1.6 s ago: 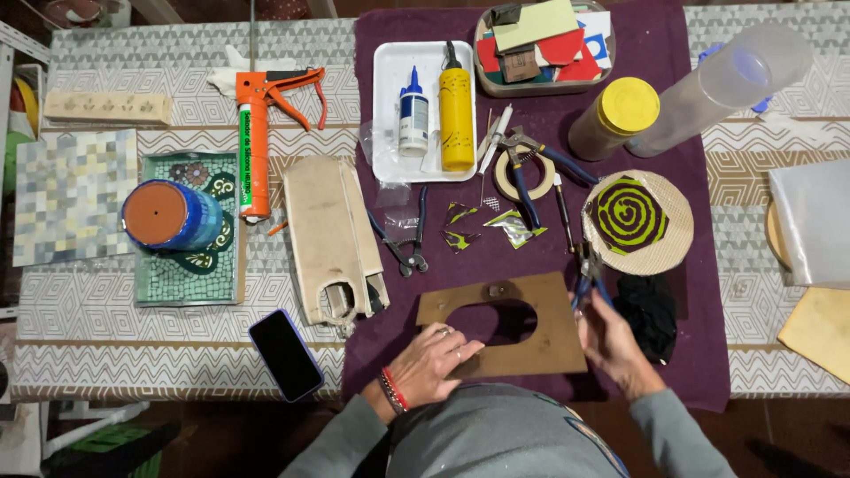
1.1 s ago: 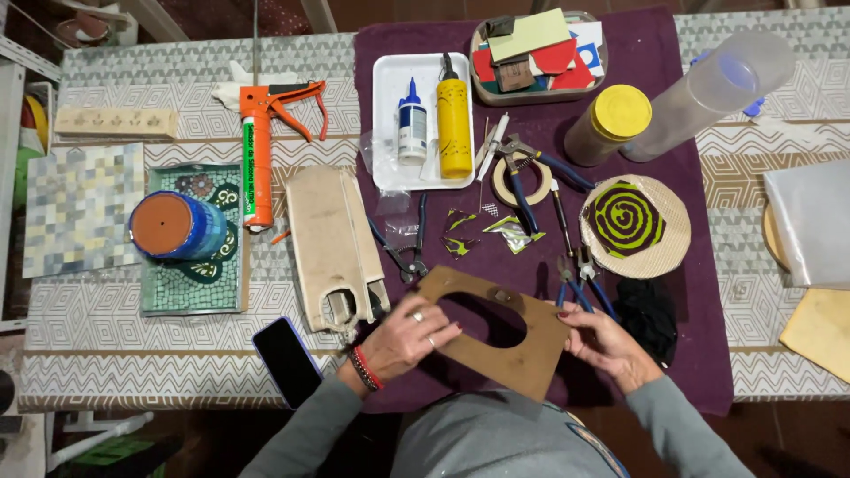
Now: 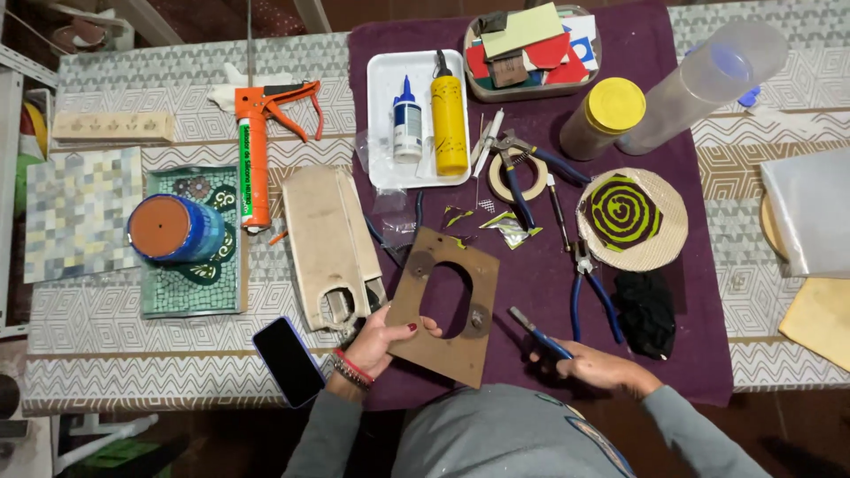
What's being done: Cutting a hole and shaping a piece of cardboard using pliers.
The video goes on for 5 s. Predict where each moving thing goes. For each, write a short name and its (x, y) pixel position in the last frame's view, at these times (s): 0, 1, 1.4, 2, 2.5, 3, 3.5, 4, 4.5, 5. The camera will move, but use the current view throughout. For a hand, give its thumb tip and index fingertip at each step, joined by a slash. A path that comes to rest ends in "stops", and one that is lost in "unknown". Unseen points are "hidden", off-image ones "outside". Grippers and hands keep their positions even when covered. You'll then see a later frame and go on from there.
blue-handled pliers: (542, 336) (530, 346) (520, 347) stops
left hand: (413, 331)/(421, 309) (409, 278)/(410, 297) (412, 285)/(415, 311) (405, 289)/(410, 309) (400, 293)/(418, 305) (398, 293)/(418, 306) (395, 296)/(414, 305) (399, 296)/(408, 313) stops
right hand: (566, 372)/(535, 352) (549, 377)/(548, 377) (544, 379)/(548, 379) (535, 380)/(528, 376) (515, 384)/(509, 371) (528, 385)/(514, 388) (532, 388)/(538, 393) (541, 386)/(547, 391) (540, 390)/(533, 381) (538, 382)/(536, 375)

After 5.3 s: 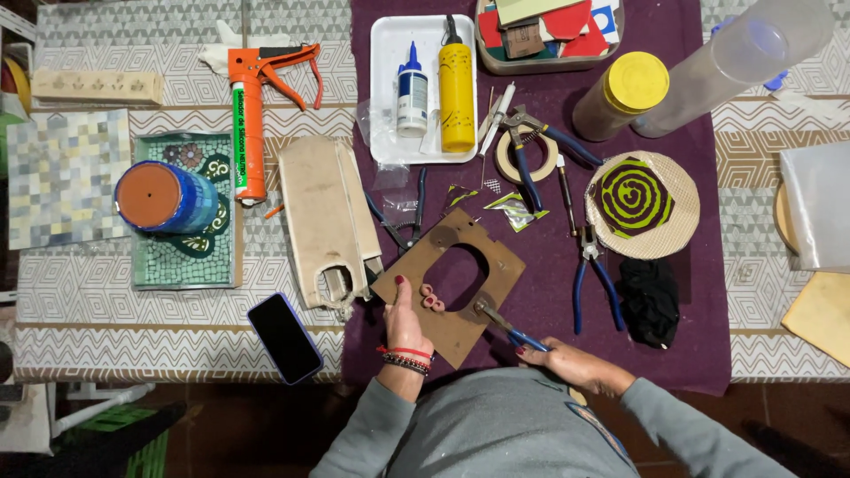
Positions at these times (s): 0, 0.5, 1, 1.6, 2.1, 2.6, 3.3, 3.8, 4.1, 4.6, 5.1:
brown cardboard piece with oval hole: (449, 285) (450, 285) (452, 285) (452, 286) (454, 301) (463, 299) (488, 283) (466, 287) (481, 303) (489, 307) (482, 307)
blue-handled pliers: (513, 332) (511, 333) (514, 333) (515, 331) (569, 329) (575, 294) (609, 222) (543, 300) (507, 319) stops
left hand: (413, 258)/(404, 288) (394, 274)/(416, 287) (398, 276)/(412, 290) (396, 278)/(414, 289) (394, 300)/(418, 306) (444, 328)/(462, 317) (403, 254)/(446, 249) (431, 304)/(454, 286) (465, 335)/(470, 299) (461, 357)/(470, 313) (449, 297)/(462, 323)
right hand: (517, 353)/(526, 360) (525, 359)/(533, 371) (536, 369)/(510, 370) (523, 352)/(532, 372) (564, 359)/(558, 360) (527, 332)/(531, 311) (563, 266)/(568, 244) (545, 336)/(520, 330) (512, 361)/(486, 351) (520, 365)/(491, 351) (521, 357)/(497, 347)

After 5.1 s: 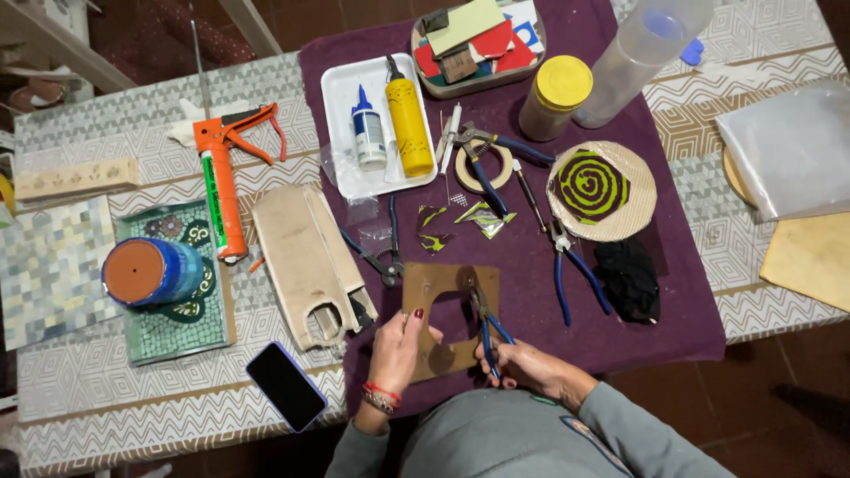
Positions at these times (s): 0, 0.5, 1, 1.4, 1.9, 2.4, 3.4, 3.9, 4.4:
left hand: (417, 316)/(435, 338) (417, 316)/(433, 341) (423, 336)/(443, 355) (429, 336)/(448, 353) (431, 338)/(448, 353) (430, 340)/(450, 355) (421, 343)/(437, 359) stops
right hand: (501, 360)/(478, 356) (498, 365)/(472, 362) (504, 363)/(485, 368) (511, 366)/(490, 369) (506, 360)/(486, 365) (507, 359)/(491, 351) (514, 353)/(495, 357) (504, 346)/(498, 359) (499, 337)/(501, 361)

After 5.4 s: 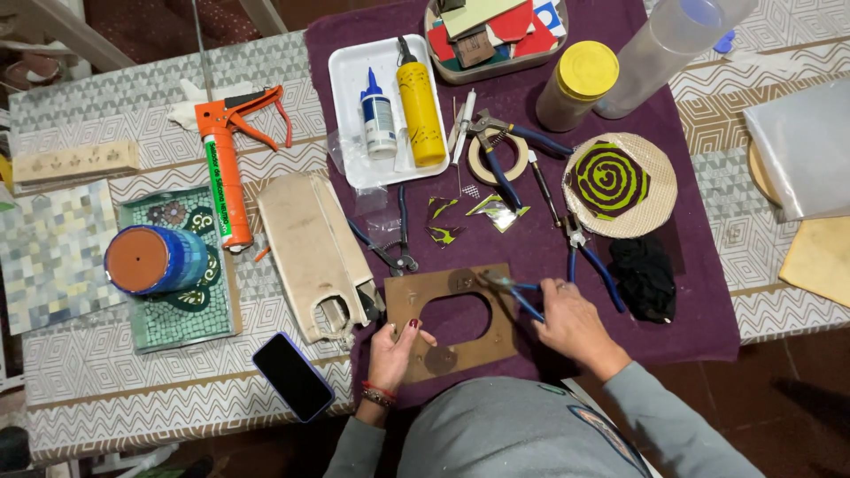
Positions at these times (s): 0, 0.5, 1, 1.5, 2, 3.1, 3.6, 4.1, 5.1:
brown cardboard piece with oval hole: (453, 320) (454, 320) (464, 324) (468, 327) stops
left hand: (414, 323)/(417, 334) (420, 330)/(423, 340) (441, 339)/(451, 350) (461, 350)/(459, 336) (473, 352)/(463, 344) (476, 361)/(462, 352) (476, 360)/(467, 353) stops
right hand: (540, 315)/(549, 296) (537, 311)/(537, 283) (555, 299)/(547, 265) (556, 291)/(548, 263) (554, 288)/(537, 261) (557, 296)/(543, 264) (560, 296)/(548, 269) (557, 297)/(550, 274) (550, 310)/(548, 276)

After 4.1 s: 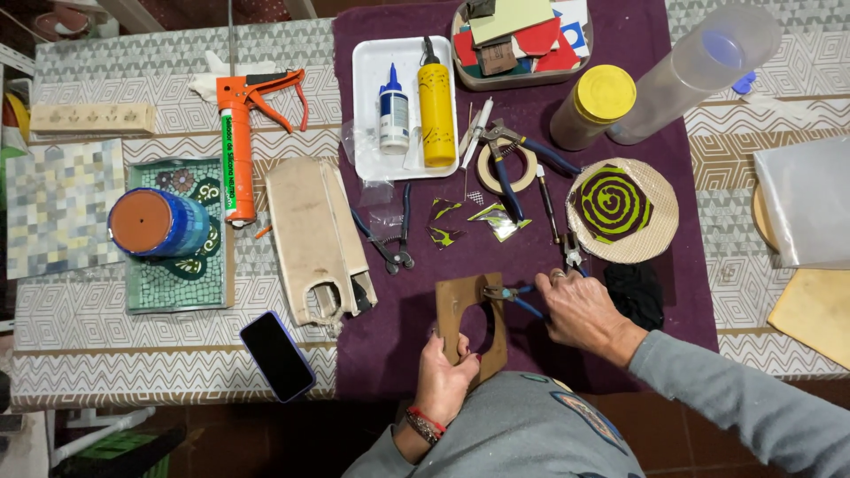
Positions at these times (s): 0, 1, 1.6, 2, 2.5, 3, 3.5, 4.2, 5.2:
blue-handled pliers: (517, 295) (519, 298) (520, 296) (521, 298) (519, 295) (515, 293) (547, 286) (522, 299) (515, 296)
right hand: (560, 309)/(556, 286) (551, 322)/(554, 287) (544, 319)/(545, 293) (554, 325)/(561, 306) (550, 318)/(556, 283) (558, 304)/(554, 284) (581, 312)/(567, 297) (555, 317)/(559, 287) (545, 314)/(559, 301)

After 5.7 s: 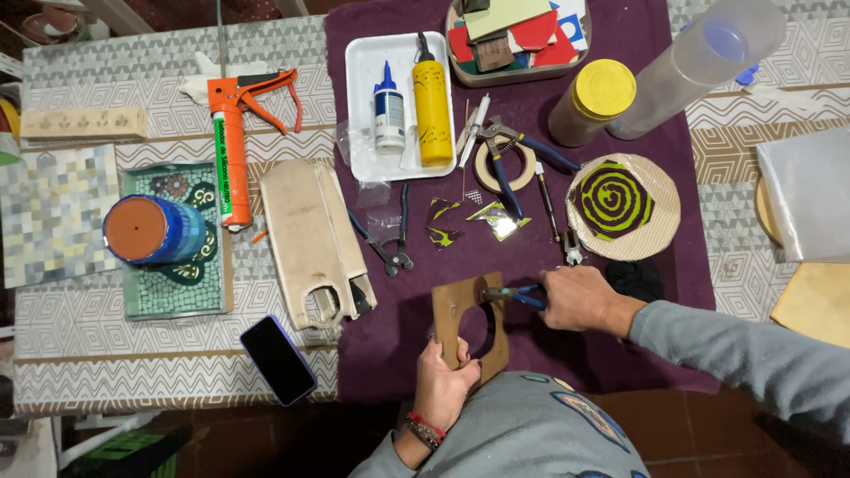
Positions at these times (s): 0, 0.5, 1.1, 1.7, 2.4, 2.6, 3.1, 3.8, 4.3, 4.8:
blue-handled pliers: (515, 293) (515, 292) (515, 292) (514, 292) (582, 271) (592, 269) (529, 286) (513, 287) stops
left hand: (476, 366)/(464, 356) (473, 363)/(463, 358) (473, 364)/(464, 355) (474, 364)/(464, 356) (477, 356)/(471, 350) (487, 352)/(473, 355) (459, 336)/(459, 338) (458, 342)/(466, 318) stops
right hand: (548, 306)/(559, 302) (551, 307)/(553, 284) (554, 303)/(553, 282) (561, 300)/(550, 276) (626, 271)/(627, 260) (625, 291)/(635, 268) (574, 303)/(563, 275) (550, 303)/(548, 273) (553, 298)/(542, 264) (550, 286)/(540, 263)

